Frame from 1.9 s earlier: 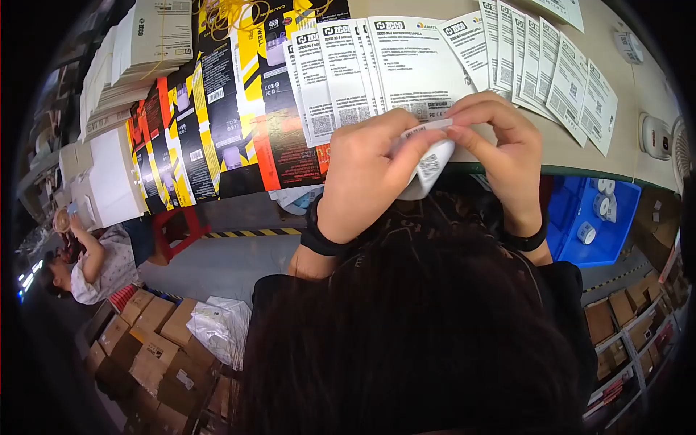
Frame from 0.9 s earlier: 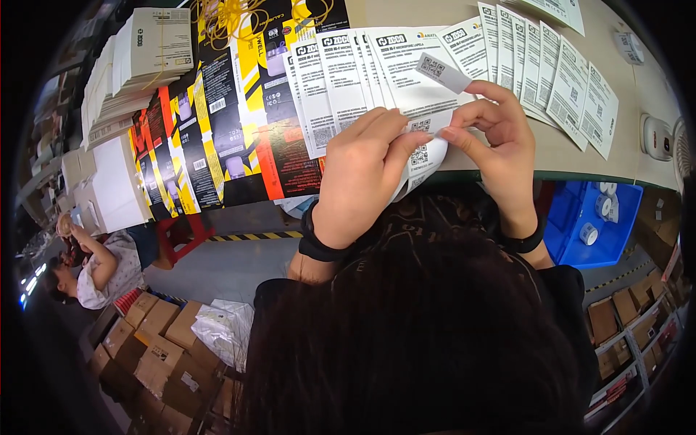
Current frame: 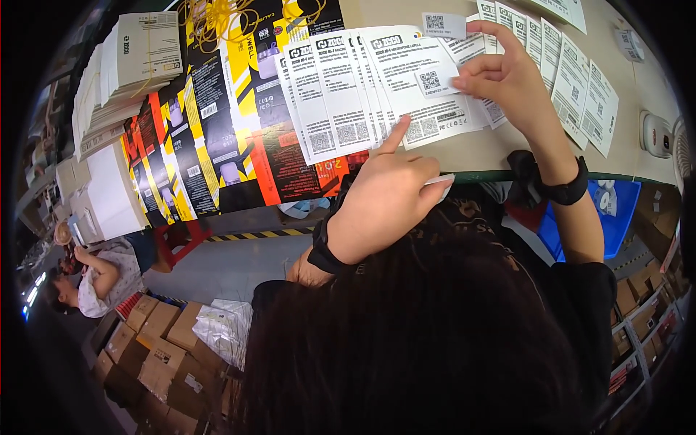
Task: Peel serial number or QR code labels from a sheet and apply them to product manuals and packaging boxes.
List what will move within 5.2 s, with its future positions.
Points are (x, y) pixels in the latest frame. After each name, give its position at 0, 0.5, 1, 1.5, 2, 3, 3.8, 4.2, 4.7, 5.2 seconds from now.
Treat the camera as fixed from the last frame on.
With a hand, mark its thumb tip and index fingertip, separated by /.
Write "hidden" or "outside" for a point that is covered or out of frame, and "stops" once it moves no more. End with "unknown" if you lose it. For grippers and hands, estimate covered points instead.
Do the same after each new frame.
QR label backing strip: (442, 183) (442, 184) (445, 185) (438, 185) (437, 181) (435, 183) (434, 184) (434, 192) (430, 195) (437, 195)
QR code sticker: (444, 25) (423, 32) (398, 42) (372, 54) (379, 48) (431, 86) (427, 85) (426, 83) hidden hidden
white printed manual: (424, 86) (426, 85) (426, 85) (420, 74) (429, 72) (486, 52) stops
white printed manual: hidden hidden hidden hidden hidden (418, 83) (418, 83) (418, 83) (428, 80) (467, 81)
left hand: (446, 181)/(426, 183) (446, 182)/(425, 187) (448, 181)/(428, 185) (439, 185)/(428, 184) (440, 181)/(431, 179) (436, 184)/(422, 187) (437, 185)/(422, 187) (433, 191)/(419, 192) stops

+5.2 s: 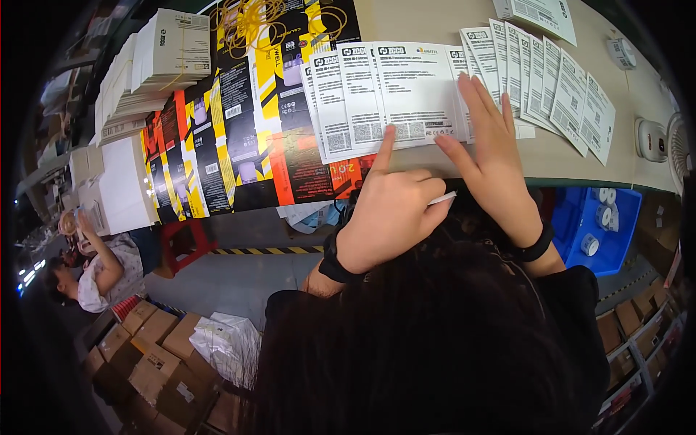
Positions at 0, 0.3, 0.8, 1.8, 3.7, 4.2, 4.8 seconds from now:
QR label backing strip: (444, 198) (430, 176) (416, 183) (416, 158) (448, 190) stops
QR code sticker: hidden (441, 158) (422, 150) (435, 79) (447, 34) (450, 30) (446, 23)
QR code sticker: hidden (433, 191) (423, 179) (431, 138) (439, 96) stops
white printed manual: (470, 91) (473, 108) stops
left hand: (439, 196)/(432, 197) (417, 165)/(411, 164) (413, 153)/(410, 153) (412, 136)/(403, 126) (444, 198)/(432, 193) stops
right hand: (438, 140)/(457, 83) (445, 179)/(429, 151) (438, 159)/(442, 152) (441, 152)/(447, 95) (451, 91)/(459, 46) (450, 92)/(461, 43) (446, 90)/(457, 40)

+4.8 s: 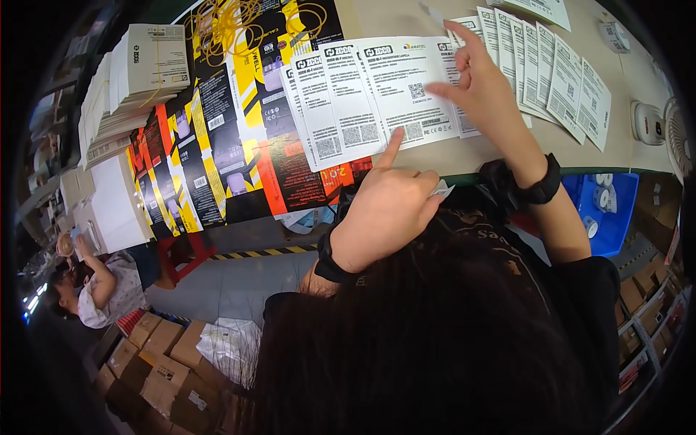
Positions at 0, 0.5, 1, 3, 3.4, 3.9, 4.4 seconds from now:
QR label backing strip: (442, 189) (430, 180) (429, 177) hidden hidden (432, 180) (432, 180)
QR code sticker: (432, 14) (357, 66) (420, 46) hidden (420, 91) stops
white printed manual: (409, 92) (408, 91) (446, 81) (447, 66) stops
left hand: (438, 198)/(426, 193) (430, 189)/(421, 180) (425, 185)/(415, 179) unknown
right hand: (436, 84)/(445, 31) (410, 131)/(379, 81) (449, 124)/(433, 77) unknown

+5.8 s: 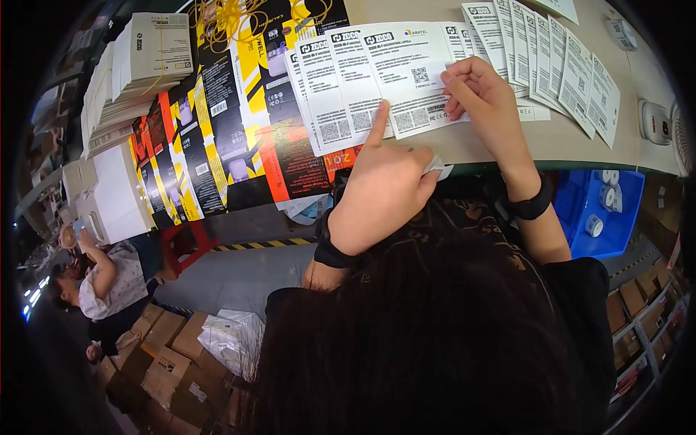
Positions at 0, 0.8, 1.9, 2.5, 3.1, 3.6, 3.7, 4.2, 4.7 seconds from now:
QR label backing strip: (439, 167) (438, 166) (436, 171) (428, 183) (413, 157) (396, 163) (397, 162) (406, 152) (391, 154)
QR code sticker: hidden hidden hidden hidden hidden (393, 137) (391, 130) (423, 106) (410, 42)
QR code sticker: hidden hidden hidden hidden hidden hidden (394, 159) (420, 140) (411, 121)
white printed manual: (411, 79) (411, 79) (412, 76) (449, 67) (429, 63) stops
left hand: (433, 173)/(419, 170) (432, 171)/(421, 169) (431, 174)/(417, 172) (427, 184)/(418, 176) (419, 177)/(396, 176) (386, 131)/(366, 108) (392, 138)/(383, 116) (407, 151)/(387, 151) (393, 124)/(374, 112)
right hand: (445, 78)/(445, 80) (446, 77)/(458, 74) (428, 119)/(422, 67) (388, 152)/(362, 94) (450, 145)/(418, 97) (422, 144)/(421, 129) (420, 143)/(421, 127) (438, 104)/(438, 84) (420, 136)/(420, 60)

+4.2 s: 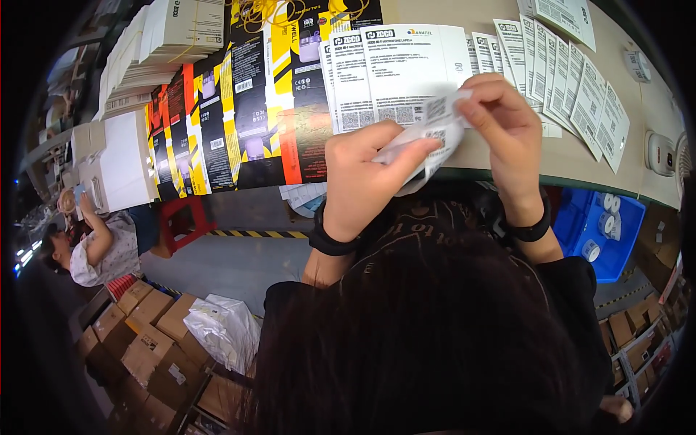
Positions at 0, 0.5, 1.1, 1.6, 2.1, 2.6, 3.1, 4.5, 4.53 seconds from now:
QR label backing strip: (424, 148) (410, 148) (414, 168) (411, 164) (419, 156) (411, 147) (423, 157) (430, 155) (430, 159)
QR code sticker: (445, 107) (440, 47) (427, 66) (429, 63) (496, 61) (462, 26) (452, 37) (504, 28) (503, 29)
QR code sticker: (438, 139) (432, 120) (422, 124) (417, 130) (453, 84) (417, 76) (417, 78) (495, 137) (496, 139)
QR code sticker: hidden (431, 152) (429, 158) (423, 162) (432, 137) (432, 125) (424, 126) (466, 78) (466, 81)
white printed manual: (407, 76) (407, 76) (407, 76) (407, 76) (407, 76) (407, 76) (407, 76) (424, 62) (425, 64)
left hand: (425, 148)/(406, 146) (416, 119)/(399, 107) (417, 137)/(406, 132) (424, 141)/(410, 134) (427, 150)/(411, 146) (420, 128)/(407, 109) (414, 134)/(404, 132) (426, 153)/(403, 157) (429, 155)/(407, 158)
right hand: (459, 107)/(462, 88) (439, 135)/(447, 65) (439, 134)/(448, 73) (439, 127)/(446, 69) (473, 97)/(494, 49) (440, 135)/(468, 49) (436, 128)/(465, 52) (488, 89)/(511, 46) (490, 88)/(513, 47)

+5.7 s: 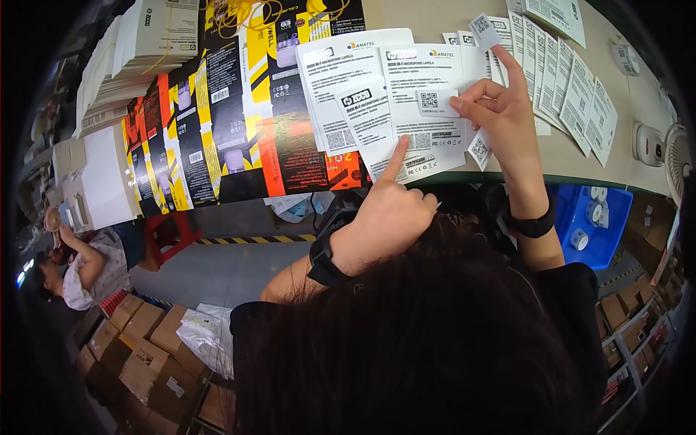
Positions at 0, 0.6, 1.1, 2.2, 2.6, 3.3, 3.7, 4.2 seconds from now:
QR label backing strip: (438, 204) (436, 205) hidden (429, 206) (430, 205) (429, 203) (430, 202) (419, 196)
QR code sticker: (484, 32) (485, 33) (489, 35) (350, 40) (487, 26) (408, 38) (402, 41) (419, 45)
QR code sticker: (480, 150) (479, 151) (476, 152) (446, 114) (429, 95) (409, 132) stops
QR code sticker: (436, 103) (438, 104) (439, 105) hidden hidden hidden hidden (499, 88)
white printed manual: (424, 99) (424, 100) (424, 100) (427, 90) (473, 85) stops
white printed manual: (383, 130) (384, 129) (384, 129) (392, 131) (401, 127) (396, 128) (395, 129) (401, 126)
right hand: (453, 101)/(484, 50) (454, 102)/(486, 50) (454, 102)/(488, 52) (393, 109)/(383, 49) (453, 108)/(486, 41) (426, 120)/(425, 58) (426, 120)/(420, 62) (423, 113)/(429, 54)

